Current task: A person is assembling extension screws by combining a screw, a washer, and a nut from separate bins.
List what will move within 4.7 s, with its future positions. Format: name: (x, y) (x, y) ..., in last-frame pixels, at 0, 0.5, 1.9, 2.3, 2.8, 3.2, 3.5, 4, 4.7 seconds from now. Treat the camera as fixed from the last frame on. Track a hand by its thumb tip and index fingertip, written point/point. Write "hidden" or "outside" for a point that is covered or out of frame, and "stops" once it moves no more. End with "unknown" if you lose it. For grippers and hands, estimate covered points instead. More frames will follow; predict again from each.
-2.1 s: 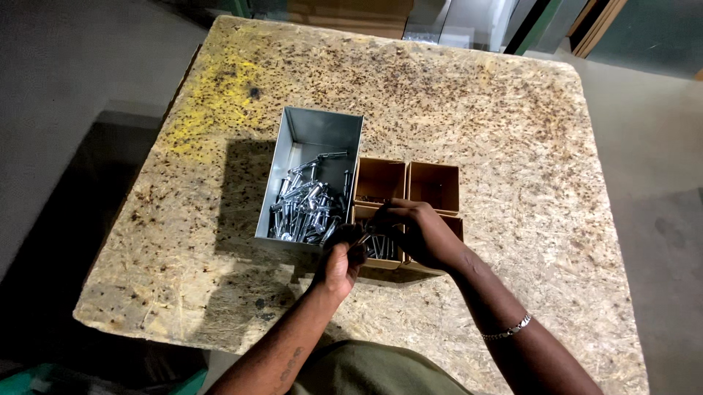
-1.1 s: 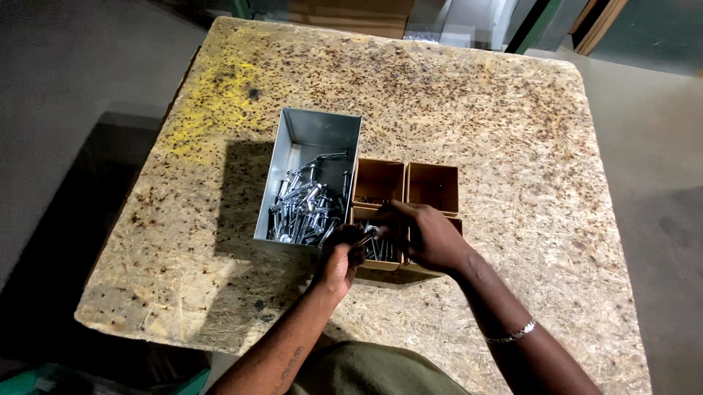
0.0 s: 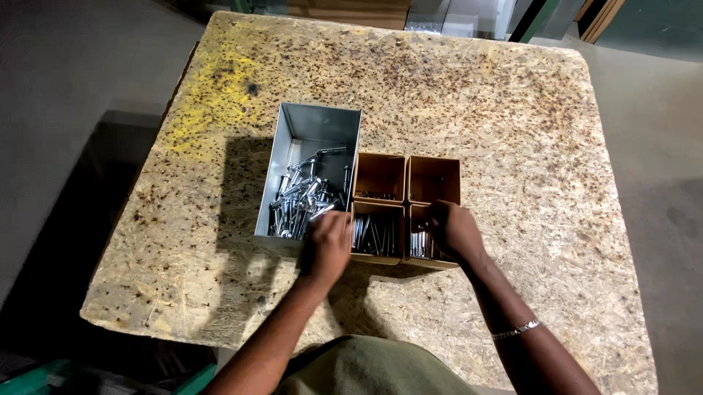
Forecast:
silver screw: hidden hidden (391, 229) (388, 228) (363, 238) (358, 242) (357, 240) (352, 234) (344, 236)
metal sleeve: hidden hidden (424, 209) (399, 221) (364, 234) (359, 238) (358, 238) (353, 230) (344, 236)
left hand: (352, 224)/(351, 217) (379, 235)/(379, 236) (396, 227)/(399, 210) (382, 221)/(380, 207) (361, 231)/(371, 232) (355, 237)/(367, 238) (353, 236)/(365, 235) (347, 232)/(351, 232) (340, 230)/(341, 235)
right hand: (423, 220)/(426, 217) (421, 234)/(419, 233) (443, 198)/(451, 197) (413, 216)/(422, 211) (416, 170)/(420, 174) (419, 188)/(416, 185) (419, 184)/(420, 185) (372, 230)/(366, 212) (370, 198)/(372, 180)

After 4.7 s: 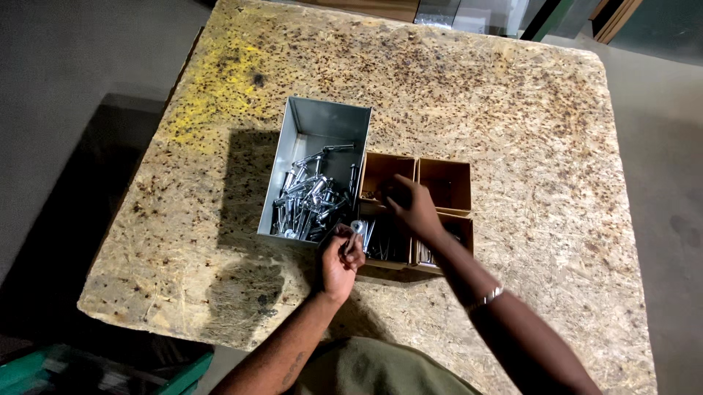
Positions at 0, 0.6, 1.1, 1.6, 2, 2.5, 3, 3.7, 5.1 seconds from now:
small metal nut: hidden hidden hidden (383, 213) (370, 222) (372, 223) (374, 224) (375, 229) hidden
left hand: (349, 233)/(350, 239) (342, 240)/(342, 244) (346, 229)/(347, 234) (356, 229)/(357, 232) (357, 228)/(358, 231) (356, 232)/(358, 234) (358, 228)/(360, 231) (361, 232)/(363, 236) (384, 237)/(385, 236)
right hand: (382, 203)/(385, 184) (364, 184)/(366, 179) (369, 187)/(366, 180) (383, 222)/(383, 212) (372, 227)/(365, 218) (383, 228)/(376, 222) (384, 230)/(387, 222) (392, 247)/(385, 221) (431, 245)/(425, 241)

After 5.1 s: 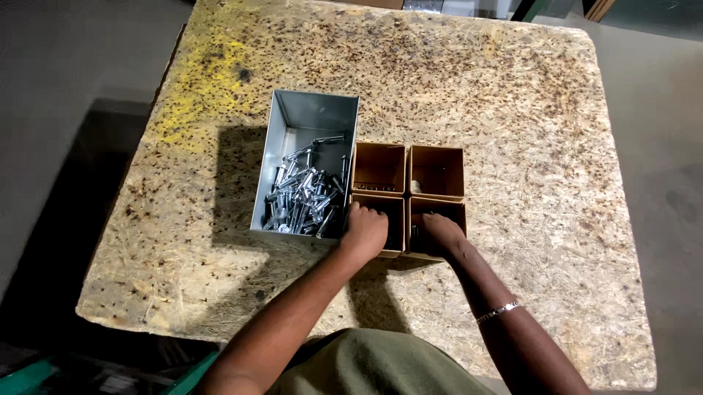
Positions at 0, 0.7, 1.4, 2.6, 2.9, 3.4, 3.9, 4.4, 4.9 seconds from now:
silver screw: hidden (393, 216) (385, 213) (355, 232) (356, 232) (354, 232) (364, 234) (349, 237) (339, 241)
metal sleeve: hidden (434, 213) (409, 208) (356, 230) (357, 230) (355, 230) (364, 234) (349, 237) (339, 241)
flat metal washer: hidden hidden hidden hidden hidden hidden (374, 221) (357, 226) (347, 231)
left hand: (377, 228)/(377, 228) (395, 228)/(401, 213) (388, 215)/(386, 207) (352, 227)/(362, 235) (350, 229)/(361, 236) (350, 228)/(361, 234) (360, 230)/(359, 239) (348, 228)/(355, 235) (336, 237)/(338, 236)
right hand: (423, 234)/(417, 230) (431, 219)/(438, 205) (424, 207)/(421, 208) (431, 173)/(434, 171) (420, 183)/(421, 185) (425, 175)/(418, 174) (377, 218)/(375, 213) (373, 183)/(368, 170) (355, 183)/(359, 182)

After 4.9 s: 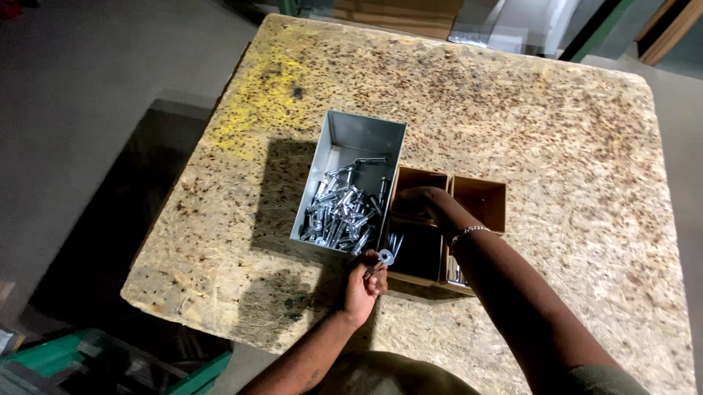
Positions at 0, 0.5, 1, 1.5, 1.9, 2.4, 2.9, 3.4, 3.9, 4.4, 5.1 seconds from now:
silver screw: (377, 267) (374, 267) (388, 261) (396, 259) (391, 262) (394, 262) (363, 235) hidden hidden hidden hidden
metal sleeve: (377, 267) (374, 267) (388, 261) (395, 258) (390, 261) (394, 262) (363, 235) hidden hidden hidden hidden
flat metal washer: (386, 258) (383, 257) (393, 250) (401, 249) hidden hidden hidden hidden hidden hidden hidden
left hand: (373, 262)/(376, 262) (374, 260)/(376, 261) (386, 254)/(384, 262) (389, 251)/(385, 262) (386, 253)/(385, 260) (391, 258)/(391, 264) (370, 247)/(364, 245) (404, 247)/(404, 241) (406, 252)/(408, 249) (408, 250)/(411, 245) (426, 241)/(434, 225)
right hand: (394, 208)/(397, 208) (401, 200)/(402, 198) (407, 260)/(403, 255) (418, 265)/(411, 248) (418, 261)/(417, 253) (414, 264)/(414, 257) (432, 247)/(432, 275) (464, 277)/(464, 269) (460, 271)/(453, 270) (460, 270)/(455, 269) (467, 280)/(462, 278)

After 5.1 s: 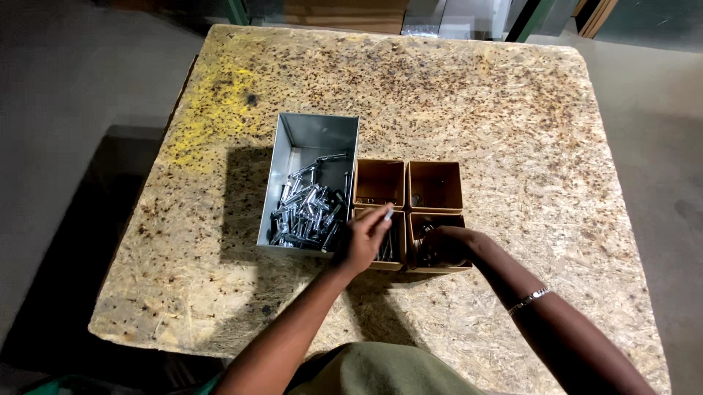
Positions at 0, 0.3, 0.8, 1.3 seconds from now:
silver screw: (386, 217) (373, 236) (378, 248) (376, 244)
metal sleeve: hidden (419, 228) (403, 251) (414, 225)
left hand: (387, 223)/(392, 207) (376, 237)/(375, 227) (389, 242)/(378, 233) (376, 238)/(372, 235)
right hand: (434, 256)/(430, 255) (421, 232)/(413, 223) (403, 257)/(397, 237) (416, 224)/(419, 200)

